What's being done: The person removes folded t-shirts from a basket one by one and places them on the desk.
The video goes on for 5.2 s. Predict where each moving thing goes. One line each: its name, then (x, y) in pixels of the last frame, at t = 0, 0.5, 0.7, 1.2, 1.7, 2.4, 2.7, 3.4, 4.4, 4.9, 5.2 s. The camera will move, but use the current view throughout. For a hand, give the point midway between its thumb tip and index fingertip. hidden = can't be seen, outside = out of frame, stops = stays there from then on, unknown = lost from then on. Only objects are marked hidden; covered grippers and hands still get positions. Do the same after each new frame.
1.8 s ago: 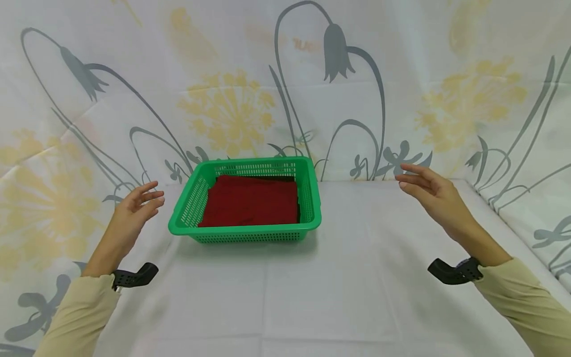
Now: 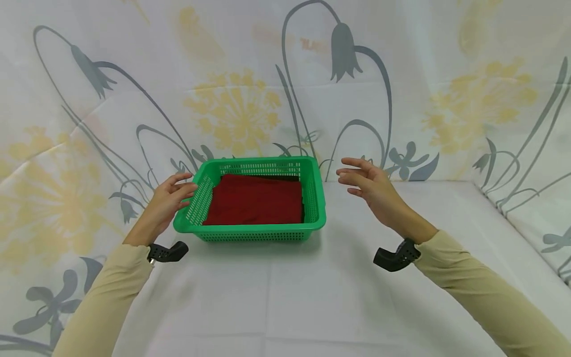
left hand: (198, 179) (210, 181) (213, 183) (219, 186) (221, 191) (226, 194) stops
right hand: (343, 169) (325, 171) (319, 174) (305, 176) (294, 183) (288, 188) (288, 189) stops

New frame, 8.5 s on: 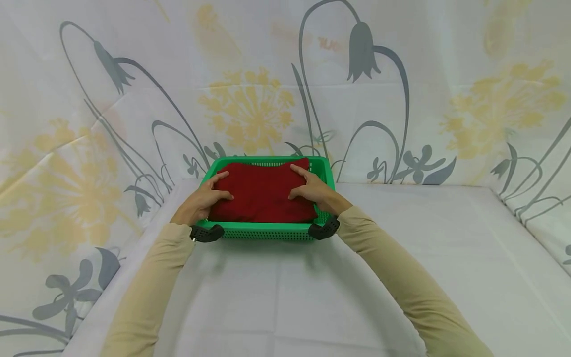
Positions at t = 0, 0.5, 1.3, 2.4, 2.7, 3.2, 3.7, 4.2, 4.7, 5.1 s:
folded red t-shirt: (263, 193) (265, 190) (272, 183) (289, 174) (297, 172) (310, 169) (329, 170) (347, 173) (366, 175) (382, 179)
left hand: (234, 183) (235, 180) (239, 171) (254, 162) (261, 160) (272, 157) (288, 156) (305, 159) (322, 161) (338, 163)
right hand: (292, 180) (295, 177) (303, 168) (327, 160) (335, 158) (349, 156) (368, 157) (387, 158) (408, 161) (425, 164)

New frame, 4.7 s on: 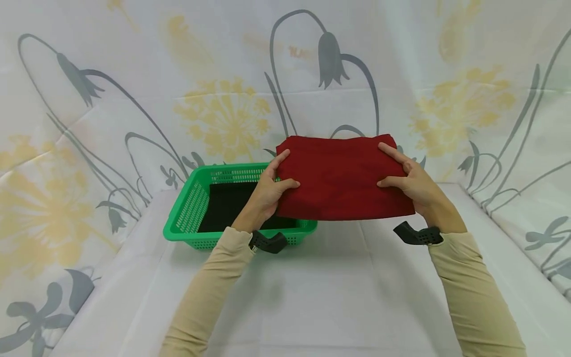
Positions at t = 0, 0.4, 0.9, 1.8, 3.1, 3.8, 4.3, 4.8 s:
folded red t-shirt: (340, 178) (356, 180) (379, 181) (398, 188) (399, 208) (396, 211) (393, 213) (390, 217)
left hand: (298, 165) (313, 166) (331, 167) (354, 174) (363, 196) (359, 201) (356, 203) (356, 206)
right hand: (378, 162) (394, 165) (416, 166) (436, 171) (429, 189) (427, 194) (421, 196) (422, 205)

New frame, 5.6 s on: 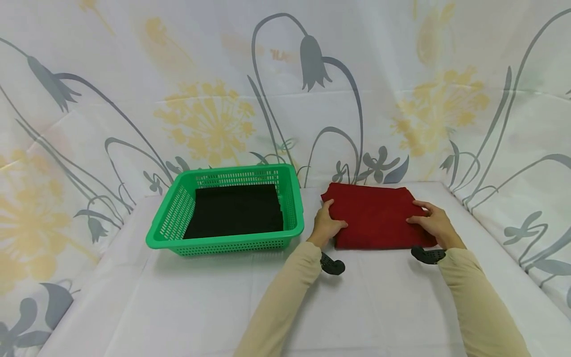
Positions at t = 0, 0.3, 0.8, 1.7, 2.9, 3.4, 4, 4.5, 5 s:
left hand: (342, 211) (341, 211) (341, 217) (348, 221) (315, 210) (284, 205) (250, 198) (225, 188) (215, 178)
right hand: (411, 209) (413, 211) (420, 212) (410, 210) (375, 196) (354, 188) (315, 184) (293, 175) (285, 169)

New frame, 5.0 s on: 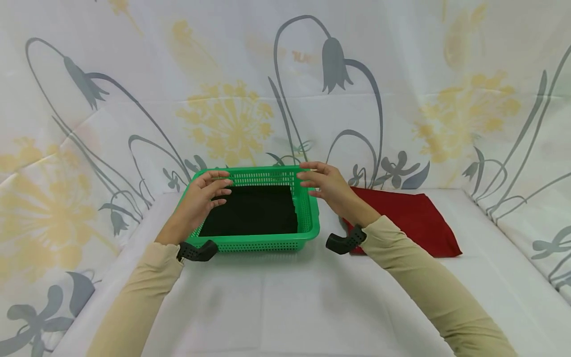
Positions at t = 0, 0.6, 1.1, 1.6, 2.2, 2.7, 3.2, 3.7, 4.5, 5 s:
left hand: (233, 177) (230, 170) (225, 172) (220, 177) (222, 185) (224, 193) (225, 197) (227, 200) stops
right hand: (303, 170) (293, 171) (284, 175) (281, 179) (280, 184) (279, 190) (278, 195) (279, 200) (275, 201) (272, 203)

